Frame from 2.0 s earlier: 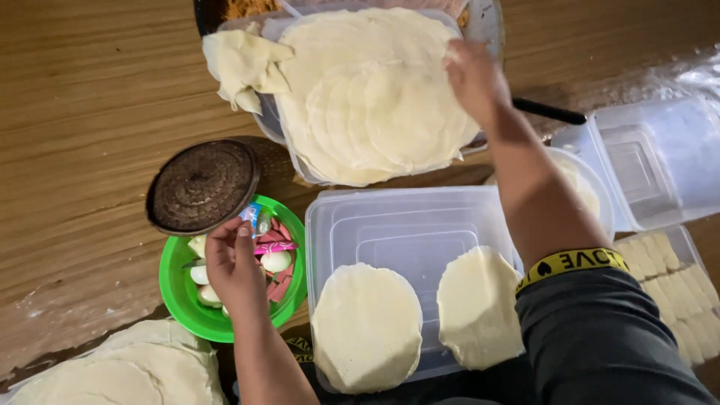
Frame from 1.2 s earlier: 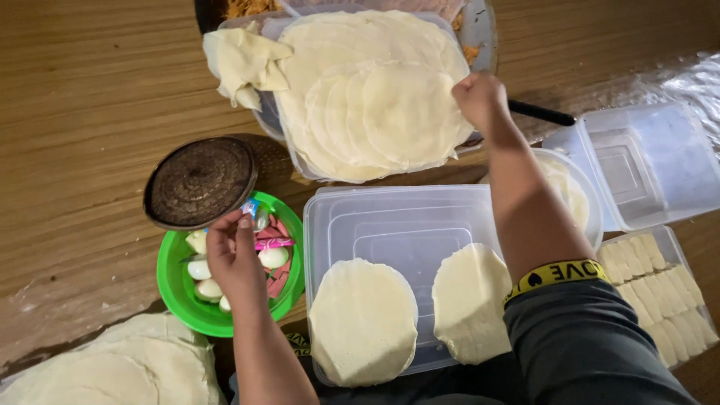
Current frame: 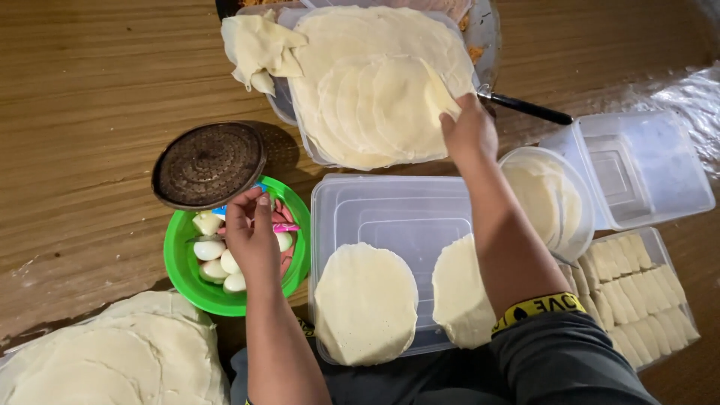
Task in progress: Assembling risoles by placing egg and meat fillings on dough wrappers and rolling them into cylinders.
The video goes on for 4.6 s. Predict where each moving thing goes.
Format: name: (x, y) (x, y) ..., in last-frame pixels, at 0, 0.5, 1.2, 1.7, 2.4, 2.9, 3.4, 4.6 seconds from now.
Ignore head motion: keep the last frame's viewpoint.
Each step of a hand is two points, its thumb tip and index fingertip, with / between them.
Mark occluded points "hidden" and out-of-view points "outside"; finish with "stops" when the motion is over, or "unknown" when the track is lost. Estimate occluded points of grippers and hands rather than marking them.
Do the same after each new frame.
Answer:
round dough wrapper: (416, 104) (411, 105) (384, 98) (494, 276) (535, 298) (507, 217) (490, 236) (490, 236)
left hand: (265, 200)/(261, 193) (267, 201)/(262, 193) (268, 205)/(263, 194) (504, 283)/(494, 272) (569, 266)/(558, 263) (508, 289)/(509, 271) outside outside
right hand: (441, 120)/(455, 106) (434, 122)/(436, 108) (367, 93)/(363, 62) (541, 280)/(520, 255) (614, 274)/(593, 263) (557, 279)/(542, 259) (503, 155)/(508, 142) (467, 128)/(474, 116)

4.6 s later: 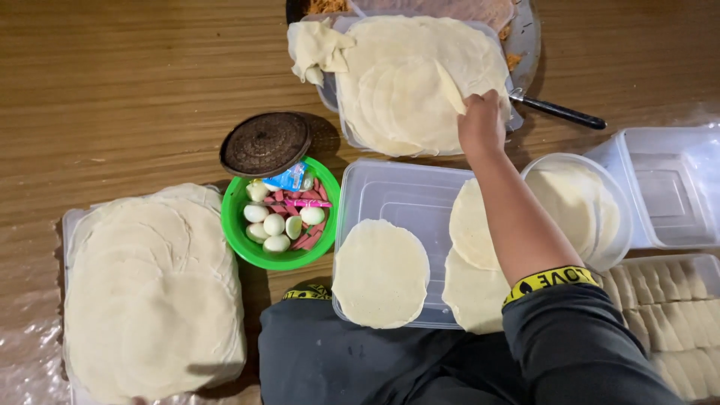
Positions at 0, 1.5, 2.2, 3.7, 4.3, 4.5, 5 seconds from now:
round dough wrapper: (428, 99) (417, 213) (397, 206) (381, 196) stops
round dough wrapper: hidden hidden (441, 112) (419, 98) (458, 101) (488, 123) (486, 271)
left hand: outside/(74, 378) (384, 179)/(386, 178) (365, 243)/(358, 240) (380, 92)/(375, 83) (453, 135)/(452, 128) (490, 158)/(491, 143) (492, 250)/(487, 260)
right hand: (461, 119)/(468, 109) (457, 191)/(457, 190) (405, 269)/(406, 250) (398, 91)/(389, 78) (496, 100)/(475, 93) (536, 133)/(525, 123) (545, 248)/(548, 258)

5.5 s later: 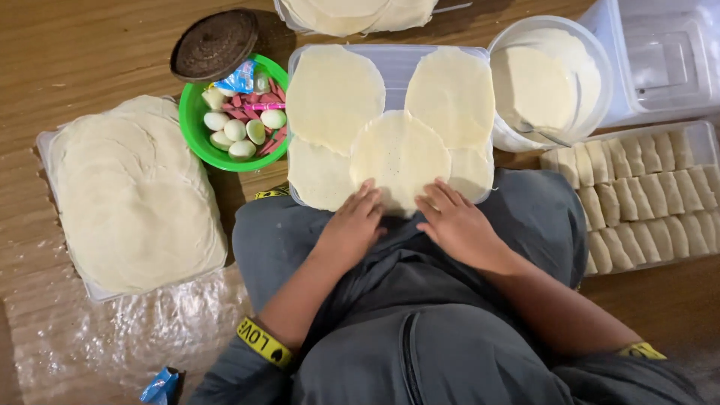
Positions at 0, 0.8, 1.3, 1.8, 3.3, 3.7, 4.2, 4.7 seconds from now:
round dough wrapper: (399, 161) (392, 175) stops
round dough wrapper: outside outside outside outside (422, 142) (405, 100) (421, 80) (414, 55)
left hand: (384, 230)/(381, 205) outside (329, 5)/outside outside (390, 83)/(386, 100) (360, 107)/(354, 105) (370, 32)/(363, 40) (366, 47)/(354, 56)
right hand: (422, 227)/(420, 199) outside outside outside (455, 92)/(462, 110) (409, 136)/(413, 136) (435, 43)/(440, 45) (425, 77)/(428, 76)

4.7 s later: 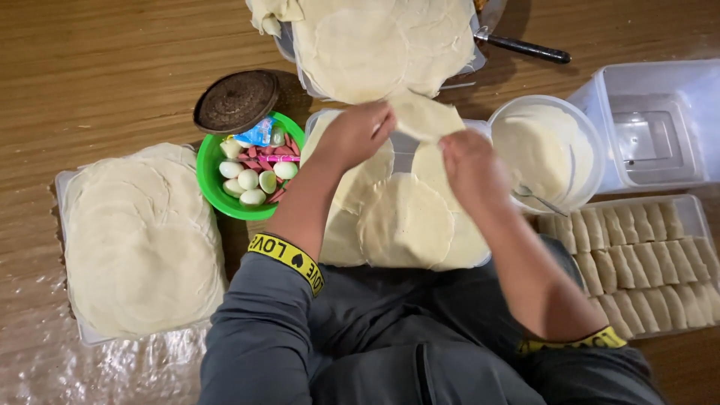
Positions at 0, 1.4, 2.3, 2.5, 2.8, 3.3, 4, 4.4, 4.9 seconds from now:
round dough wrapper: (425, 117) (387, 132) stops
pink-handled knife: (270, 159) (253, 154) (496, 159) (497, 195) (390, 136) (337, 142) (357, 139) (340, 165) (348, 144)
boiled egg half: (268, 181) hidden hidden (261, 141) (327, 131) (334, 133) (287, 133) (321, 159) (307, 132)
boiled egg slice: hidden hidden hidden hidden hidden hidden (309, 123) (304, 145) (309, 143)
left hand: (394, 120)/(382, 125) (238, 171)/(238, 170) (251, 174)/(246, 167) (249, 148)/(226, 137) (297, 127)/(298, 115) (299, 130)/(295, 106) (265, 120)/(261, 109) (304, 152)/(296, 147) (315, 124)/(315, 97)
right hand: (446, 147)/(447, 146) (247, 152)/(254, 158) (469, 191)/(462, 190) (472, 177)/(466, 151) (373, 145)/(357, 131) (317, 144)/(306, 112) (330, 139)/(321, 121) (319, 161)/(316, 150) (370, 140)/(363, 117)

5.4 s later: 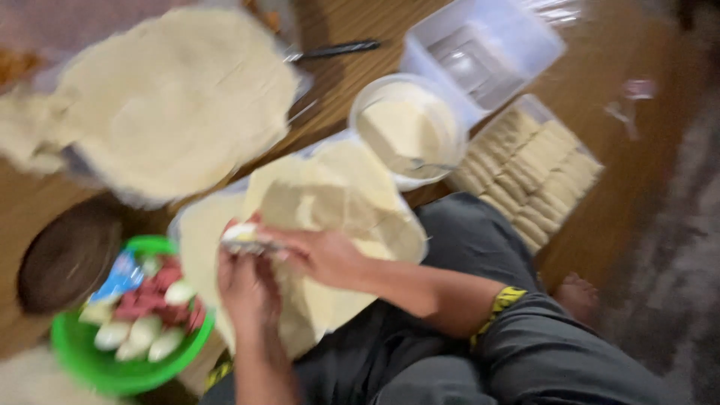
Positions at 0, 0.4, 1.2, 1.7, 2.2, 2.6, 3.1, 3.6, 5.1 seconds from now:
pink-handled knife: (270, 246) (261, 252) (295, 236) (327, 243) (348, 236) (360, 210) (367, 211) (377, 212) (385, 278)
boiled egg half: (241, 235) (241, 243) (261, 233) (292, 232) (317, 232) (294, 218) (318, 206) (299, 213) (343, 270)
boiled egg slice: hidden hidden (286, 231) (273, 237) (260, 244) stops
boiled egg slice: hidden hidden hidden hidden hidden (339, 210) (339, 211) (325, 208) (325, 208)
left hand: (250, 249)/(237, 222) (242, 254)/(228, 230) (276, 237)/(271, 238) (291, 243)/(282, 220) (325, 235)/(315, 212) (310, 212)/(307, 208) (343, 216)/(332, 214) (301, 216)/(293, 198) (365, 277)/(353, 275)
right hand: (287, 257)/(264, 231) (274, 254)/(247, 233) (311, 236)/(306, 231) (349, 249)/(326, 228) (361, 242)/(342, 220) (374, 217)/(361, 200) (376, 215)/(366, 206) (392, 223)/(377, 209) (402, 279)/(396, 272)

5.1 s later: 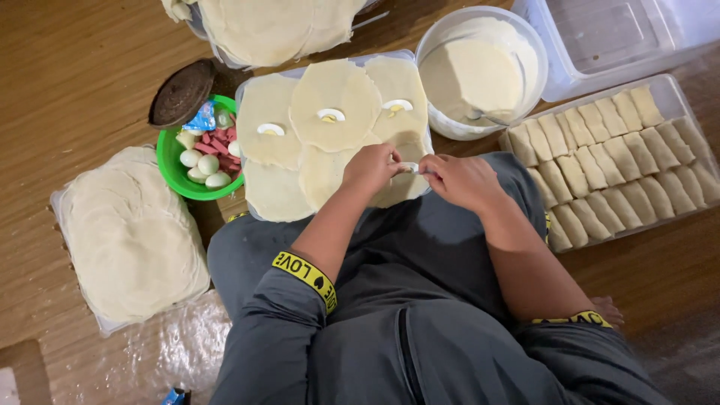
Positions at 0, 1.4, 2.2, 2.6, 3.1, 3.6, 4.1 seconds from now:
pink-handled knife: (416, 170) (383, 163) (357, 180) (358, 186) (371, 162) (175, 121) (180, 135)
boiled egg half: (393, 161) (374, 151) (346, 173) (328, 177) (304, 181) (288, 176) (288, 176)
left hand: (404, 169)/(396, 166) (365, 154)/(366, 134) (350, 181)/(341, 172) (319, 173)/(317, 166) (287, 188)/(290, 169) (119, 185)/(111, 194) (108, 190)/(102, 198)
right hand: (431, 177)/(430, 171) (394, 175)/(380, 150) (365, 186)/(363, 176) (372, 193)/(366, 181) (385, 173)/(373, 156) (194, 119)/(174, 112) (199, 136)/(184, 130)

